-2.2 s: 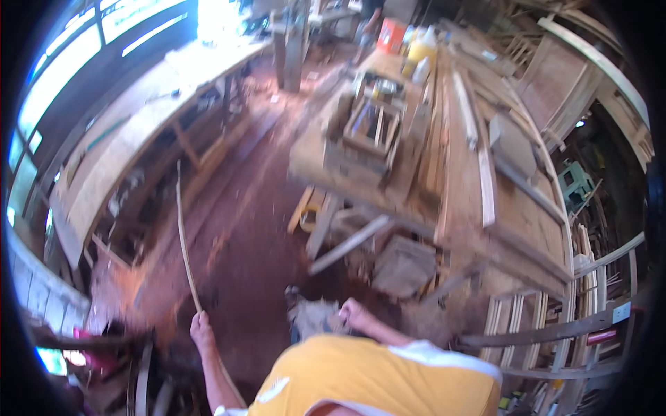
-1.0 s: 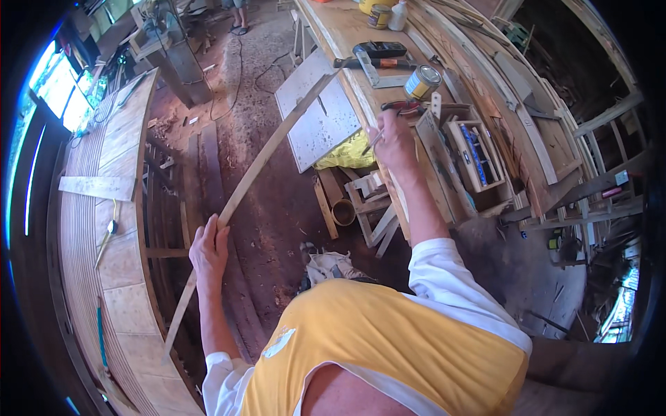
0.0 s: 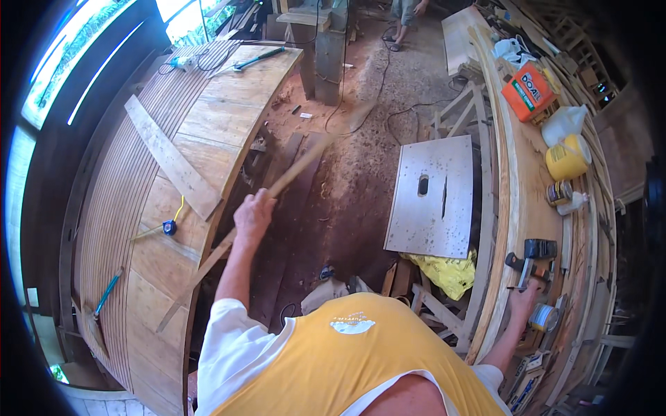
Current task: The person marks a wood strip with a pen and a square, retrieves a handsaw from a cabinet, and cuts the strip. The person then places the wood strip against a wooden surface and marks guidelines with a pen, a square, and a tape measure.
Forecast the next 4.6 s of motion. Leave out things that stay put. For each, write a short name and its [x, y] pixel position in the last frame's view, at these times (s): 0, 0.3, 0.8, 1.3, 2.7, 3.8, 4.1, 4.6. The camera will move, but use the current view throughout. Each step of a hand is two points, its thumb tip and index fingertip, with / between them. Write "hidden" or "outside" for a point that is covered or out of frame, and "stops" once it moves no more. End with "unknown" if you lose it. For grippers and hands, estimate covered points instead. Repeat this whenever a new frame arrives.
long thin wood strip: [265, 198] [241, 167] [233, 130] [240, 139] [267, 61] [268, 72] [267, 78] [266, 84]
pen: hidden hidden hidden hidden [304, 32] [302, 41] [306, 41] [302, 45]
metal try square: [526, 274] [566, 282] [589, 230] [496, 135] [288, 42] [297, 54] stops
left hand: [273, 200]/[265, 194] [239, 170]/[234, 173] [227, 147]/[223, 145] [230, 151]/[225, 143] [261, 62]/[255, 51] [282, 62]/[274, 57] [282, 59]/[277, 51] [282, 60]/[277, 52]
right hand: [519, 287]/[529, 280] [551, 294]/[560, 288] [613, 251]/[615, 255] [522, 114]/[523, 117] [292, 39]/[299, 39] [292, 42]/[291, 36] [296, 44]/[296, 44] [295, 48]/[294, 47]

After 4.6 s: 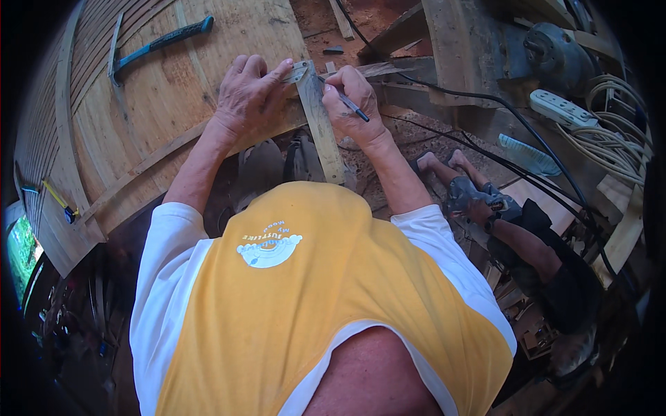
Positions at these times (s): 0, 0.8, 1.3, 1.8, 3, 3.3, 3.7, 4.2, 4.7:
long thin wood strip: [203, 129] [198, 133] [176, 143] [116, 231] [116, 231] [116, 231] [116, 231] hidden hidden
pen: [348, 102] [358, 140] [314, 106] [209, 55] hidden hidden hidden hidden hidden
metal try square: [315, 109] [314, 98] [156, 88] [136, 86] [127, 113] [127, 113] hidden hidden hidden
left hand: [283, 87]/[294, 61] [278, 80]/[281, 53] [138, 103]/[124, 94] [138, 112]/[122, 112] [151, 264]/[147, 269] [172, 302]/[172, 304] [172, 279]/[174, 280] [195, 283]/[204, 279] [188, 321]/[195, 316]
right hand: [329, 91]/[333, 85] [340, 124]/[343, 111] [299, 84]/[305, 65] [199, 42]/[193, 29] [140, 190]/[132, 189] [116, 219]/[111, 218] [122, 240]/[118, 242] [146, 316]/[145, 321] [146, 274]/[145, 272]

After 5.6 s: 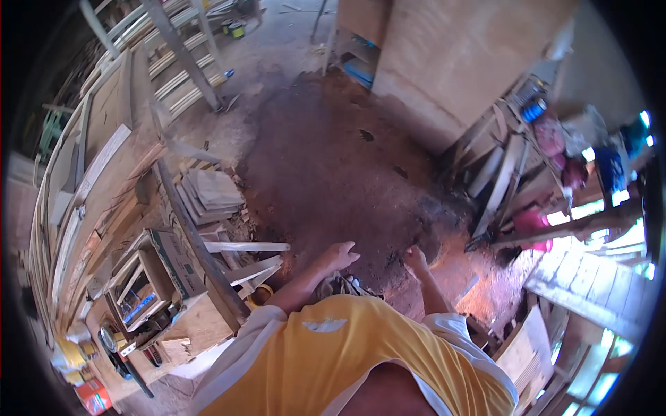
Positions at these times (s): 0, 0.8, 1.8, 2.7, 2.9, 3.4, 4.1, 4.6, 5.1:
handsaw with yellow handle: hidden hidden hidden hidden hidden hidden hidden outside [347, 69]
large plywood cabinet door: [458, 62] [458, 62] [486, 28] [570, 109] [563, 125] [553, 130] [545, 115] [520, 107] [451, 27]
left hand: [358, 255]/[351, 242] [386, 63]/[381, 58] outside [381, 23]/[392, 23] outside outside outside outside [347, 64]/[350, 64]
right hand: [404, 253]/[406, 252] [401, 217]/[401, 222] [359, 141]/[359, 145] [385, 94]/[396, 99] [391, 104]/[402, 113] [382, 96]/[393, 106] [380, 87]/[390, 94] [376, 79]/[386, 88] [358, 53]/[367, 65]

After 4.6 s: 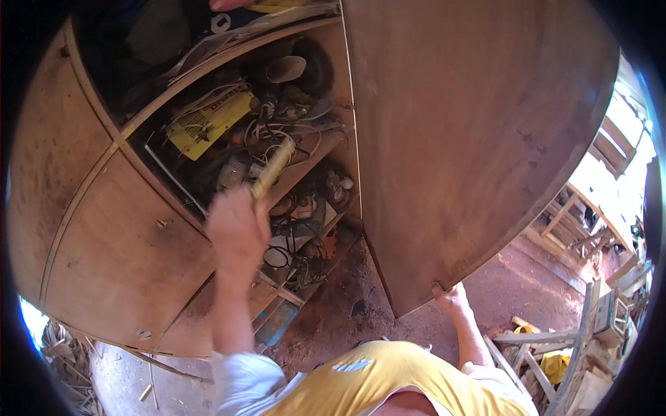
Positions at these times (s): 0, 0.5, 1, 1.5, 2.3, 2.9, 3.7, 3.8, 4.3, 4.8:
handsaw with yellow handle: [272, 171] [333, 340] [449, 289] [539, 264] [583, 280] [612, 290] [635, 278] [637, 272] [634, 257] [632, 261]
large plywood cabinet door: [463, 135] [311, 189] [364, 196] [364, 196] hidden hidden hidden hidden hidden hidden
left hand: [265, 199]/[251, 192] [328, 341]/[322, 338] [442, 301]/[442, 291] [518, 267]/[521, 261] [596, 250]/[598, 251] [606, 239]/[608, 237] [628, 246]/[628, 243] stops
right hand: [432, 287]/[434, 275] [378, 322]/[382, 309] [457, 296]/[449, 304] [532, 272]/[531, 276] [579, 279]/[576, 284] [610, 290]/[608, 293] [638, 281]/[633, 286] [639, 276]/[635, 281] [636, 264]/[633, 267] [634, 268]/[632, 271]

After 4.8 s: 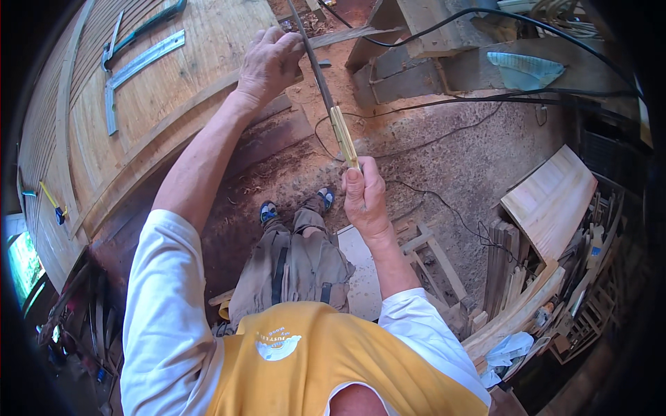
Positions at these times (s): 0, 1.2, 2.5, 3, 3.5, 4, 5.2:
handsaw with yellow handle: [335, 112] [334, 97] [323, 46] [318, 65] [326, 94] [322, 50] [322, 40]
right hand: [347, 169]/[349, 167] [343, 149]/[350, 152] [334, 92]/[341, 101] [335, 112]/[341, 121] [332, 127]/[336, 138] [328, 95]/[337, 107] [332, 93]/[343, 85]

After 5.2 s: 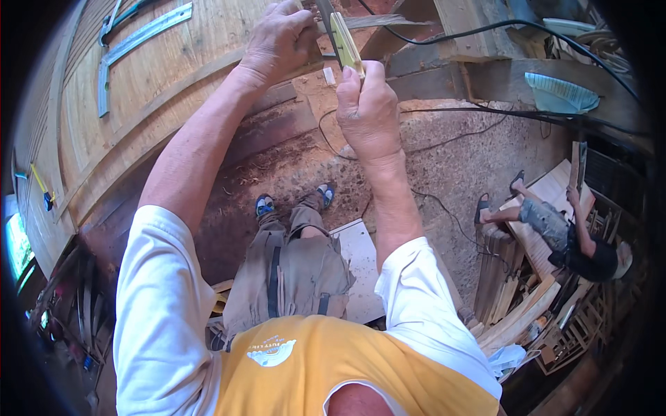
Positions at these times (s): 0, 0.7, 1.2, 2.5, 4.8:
long thin wood strip: [196, 79] [194, 78] [183, 85] [191, 77] [194, 73]
handsaw with yellow handle: [337, 26] [336, 31] [323, 45] [341, 42] [336, 28]

